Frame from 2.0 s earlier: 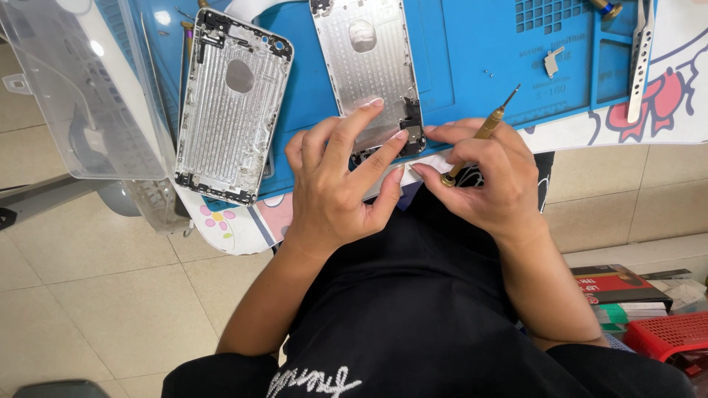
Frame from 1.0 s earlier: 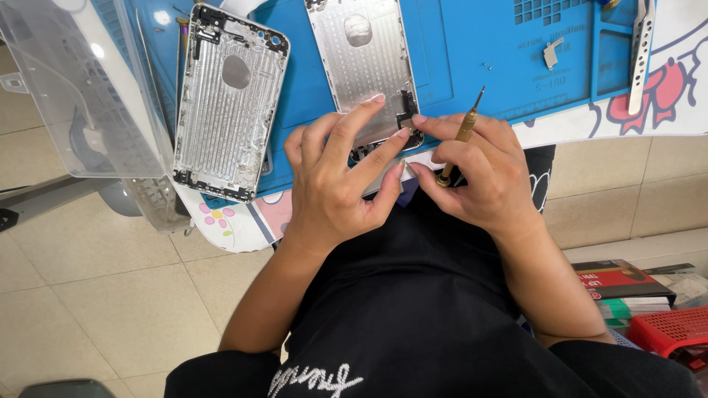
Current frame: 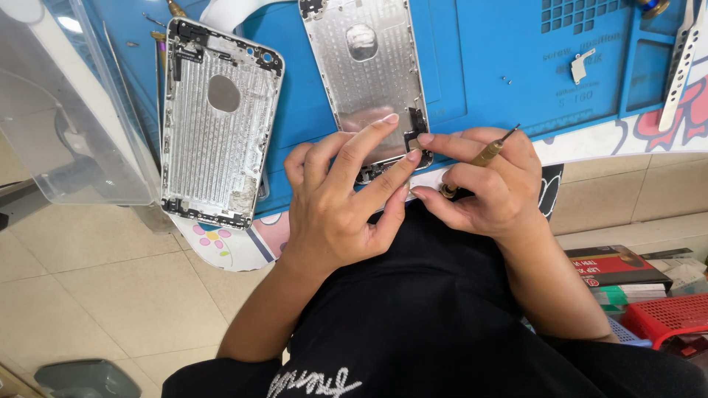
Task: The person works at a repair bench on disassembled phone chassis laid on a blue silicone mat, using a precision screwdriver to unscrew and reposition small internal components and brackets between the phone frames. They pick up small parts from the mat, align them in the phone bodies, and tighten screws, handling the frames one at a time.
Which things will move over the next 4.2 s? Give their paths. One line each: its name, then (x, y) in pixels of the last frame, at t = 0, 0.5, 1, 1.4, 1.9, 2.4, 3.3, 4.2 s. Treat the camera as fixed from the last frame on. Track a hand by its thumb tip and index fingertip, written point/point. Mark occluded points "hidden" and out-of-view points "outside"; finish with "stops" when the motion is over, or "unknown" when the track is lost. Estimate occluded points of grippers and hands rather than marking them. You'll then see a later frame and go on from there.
gold precision screwdriver: (485, 157) (481, 160) (477, 158) (682, 120) (669, 107) (507, 142) (489, 138) (483, 129)
small silver metal bracket: (580, 66) (580, 66) (580, 66) (580, 66) (502, 113) (435, 153) (417, 149) (406, 145)
left hand: (404, 187)/(414, 152) (400, 183)/(408, 145) (399, 182)/(411, 150) (397, 188)/(410, 160) (399, 195)/(410, 165) (398, 194)/(405, 164) (396, 197)/(400, 171) (385, 174)/(400, 153)
right hand: (410, 180)/(450, 175) (407, 177)/(448, 172) (409, 183)/(449, 176) (550, 130)/(632, 140) (591, 96)/(652, 107) (439, 161)/(488, 166) (434, 156)/(464, 167) (433, 167)/(461, 161)

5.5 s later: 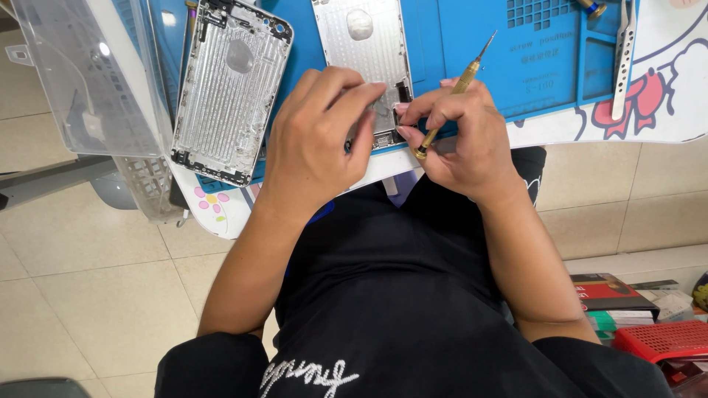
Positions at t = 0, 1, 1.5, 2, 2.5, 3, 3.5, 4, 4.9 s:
gold precision screwdriver: (457, 94) (456, 98) (456, 99) (453, 97) (457, 100) (454, 100) (452, 101) (452, 102) (607, 100)
small silver metal bracket: (394, 115) (387, 98) (389, 100) (390, 102) (390, 102) (390, 102) (391, 99) (391, 100) (390, 91)
left hand: (370, 113)/(379, 89) (385, 109)/(383, 84) (390, 111)/(384, 93) (385, 112)/(387, 94) (387, 112)/(385, 94) (388, 108)/(389, 92) (391, 108)/(393, 97) (388, 108)/(389, 95) (387, 99)/(389, 84)
right hand: (402, 128)/(435, 120) (398, 124)/(434, 121) (397, 124)/(433, 122) (401, 126)/(432, 124) (401, 125)/(434, 124) (401, 125)/(433, 128) (402, 125)/(432, 127) (401, 127)/(431, 127) (613, 114)/(573, 75)

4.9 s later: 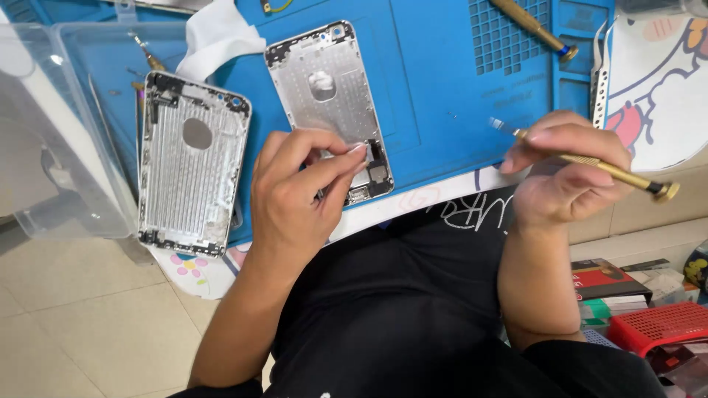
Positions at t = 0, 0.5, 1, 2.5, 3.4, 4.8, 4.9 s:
gold precision screwdriver: (592, 161) (550, 112) (542, 108) (533, 177) (525, 157) (483, 146) (472, 134)
right hand: (598, 181)/(555, 129) (542, 113)/(505, 102) (526, 104)/(497, 101) (495, 159)/(494, 147) (496, 136)/(488, 148) (439, 146)/(444, 132) (427, 136)/(434, 135)

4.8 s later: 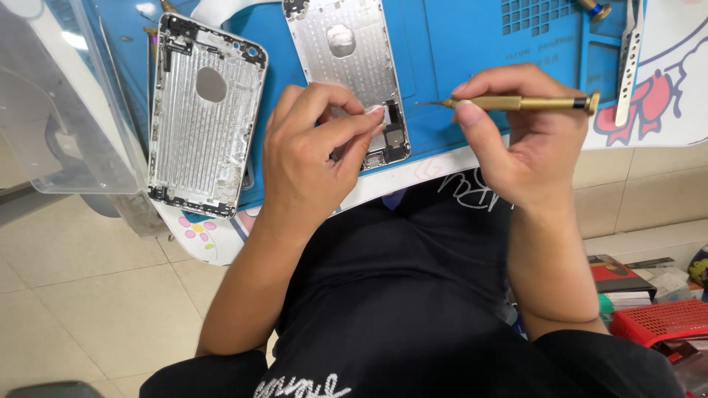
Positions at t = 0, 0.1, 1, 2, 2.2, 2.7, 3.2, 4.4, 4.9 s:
gold precision screwdriver: (514, 104) (504, 90) (471, 62) (461, 76) (460, 79) (453, 84) (475, 120) (506, 153) (466, 138)
right hand: (466, 105)/(472, 89) (454, 92)/(461, 92) (417, 68)/(430, 79) (407, 80)/(425, 92) (403, 82)/(423, 92) (398, 88)/(421, 94) (427, 100)/(432, 107) (487, 137)/(504, 129) (447, 125)/(457, 108)

